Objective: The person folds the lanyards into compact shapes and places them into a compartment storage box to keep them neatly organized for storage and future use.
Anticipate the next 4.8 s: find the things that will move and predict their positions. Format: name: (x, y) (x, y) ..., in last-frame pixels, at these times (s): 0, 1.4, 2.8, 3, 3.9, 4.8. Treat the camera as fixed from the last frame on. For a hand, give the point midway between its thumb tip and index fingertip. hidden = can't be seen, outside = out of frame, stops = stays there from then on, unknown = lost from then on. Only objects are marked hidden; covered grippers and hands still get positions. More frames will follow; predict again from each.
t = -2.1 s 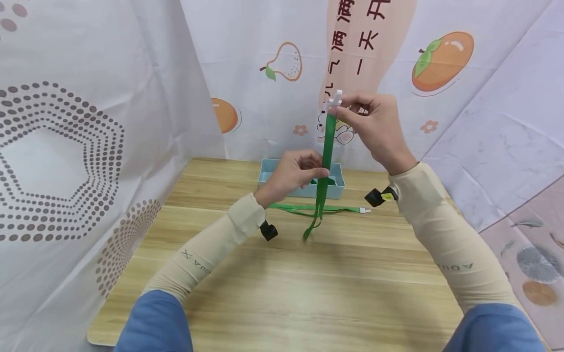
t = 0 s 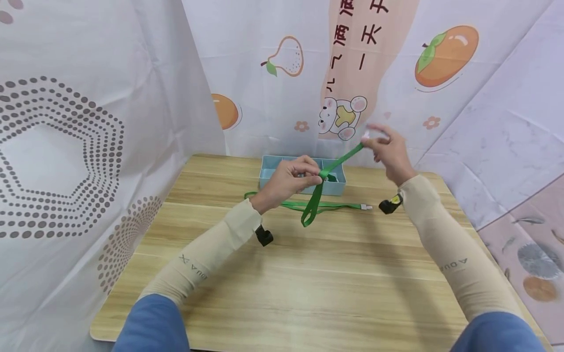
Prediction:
green lanyard with white clip: (327, 173) (314, 178) (308, 184) (308, 184) (310, 185) (319, 185)
left hand: (321, 180) (321, 150) (312, 152) (314, 151) (319, 153) (317, 170)
right hand: (363, 133) (306, 205) (301, 216) (301, 217) (307, 186) (320, 171)

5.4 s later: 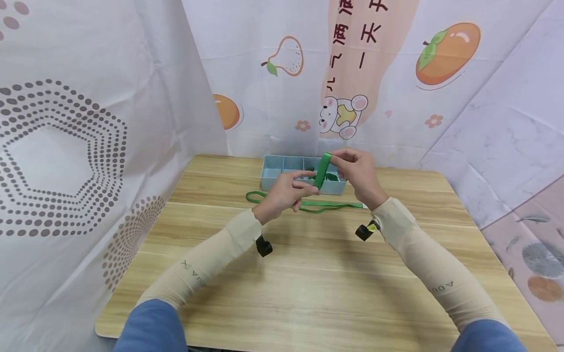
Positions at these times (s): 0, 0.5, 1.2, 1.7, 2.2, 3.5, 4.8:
green lanyard with white clip: (323, 171) (323, 171) (322, 170) (322, 174) (316, 176) (318, 184) (317, 185)
right hand: (326, 156) (326, 153) (329, 151) (329, 154) (317, 169) (321, 177) (321, 179)

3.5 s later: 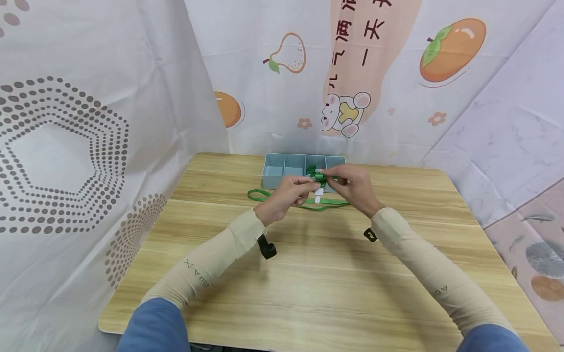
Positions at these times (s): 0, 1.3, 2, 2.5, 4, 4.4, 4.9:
left hand: (319, 185) (318, 188) (316, 186) (317, 185) (260, 175) stops
right hand: (323, 175) (323, 177) (317, 178) (317, 174) (315, 188) stops

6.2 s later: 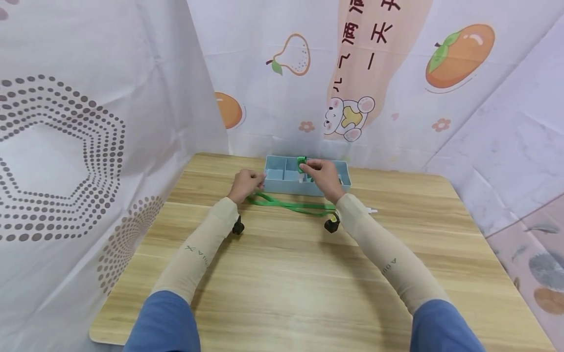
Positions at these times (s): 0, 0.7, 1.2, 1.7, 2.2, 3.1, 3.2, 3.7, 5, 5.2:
green lanyard with white clip: (301, 166) (292, 165) (292, 169) (291, 171) (289, 175) (290, 175) stops
left hand: (261, 179) (261, 180) (262, 180) (262, 180) (261, 180) (261, 180) (261, 180) (261, 180) (265, 199) (264, 205)
right hand: (298, 165) (290, 169) (291, 172) (292, 173) (293, 172) (289, 168) (290, 166) (304, 170) (323, 213) (328, 215)

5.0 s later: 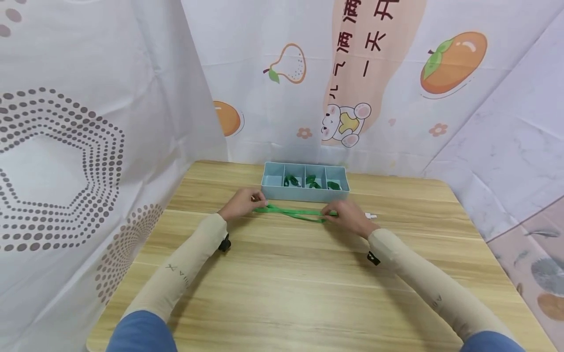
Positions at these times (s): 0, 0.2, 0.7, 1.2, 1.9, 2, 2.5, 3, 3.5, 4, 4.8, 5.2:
green lanyard with white clip: (301, 213) (301, 214) (301, 214) (299, 214) (302, 207) (301, 209) (311, 203) (327, 199) (327, 181) (327, 164) (322, 157) (321, 159)
left hand: (264, 205) (262, 211) (255, 215) (250, 213) (235, 200) (236, 204) (247, 221) (285, 209) (324, 177) (326, 171) (327, 166) (320, 175)
right hand: (321, 218) (326, 220) (341, 218) (356, 221) (366, 216) (366, 213) (367, 171) (344, 142) (337, 118) (334, 101) (325, 94) (330, 88)

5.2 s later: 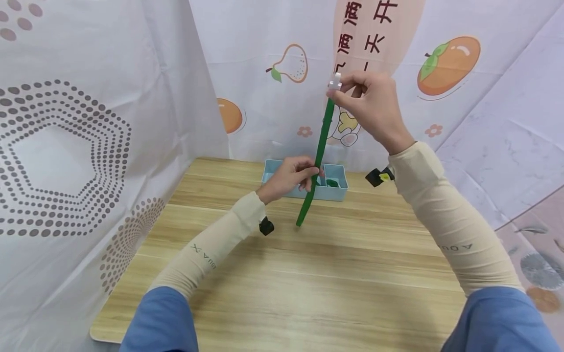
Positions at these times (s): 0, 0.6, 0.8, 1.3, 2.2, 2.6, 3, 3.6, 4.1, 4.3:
green lanyard with white clip: (320, 156) (321, 165) (315, 168) (318, 179) (313, 178) (311, 178) (309, 183) stops
left hand: (319, 172) (312, 178) (314, 169) (320, 152) (320, 149) (316, 147) (313, 152) stops
right hand: (330, 88) (359, 108) (352, 131) (321, 181) (302, 204) (301, 208) (303, 214) (306, 209) (309, 184) (308, 186)

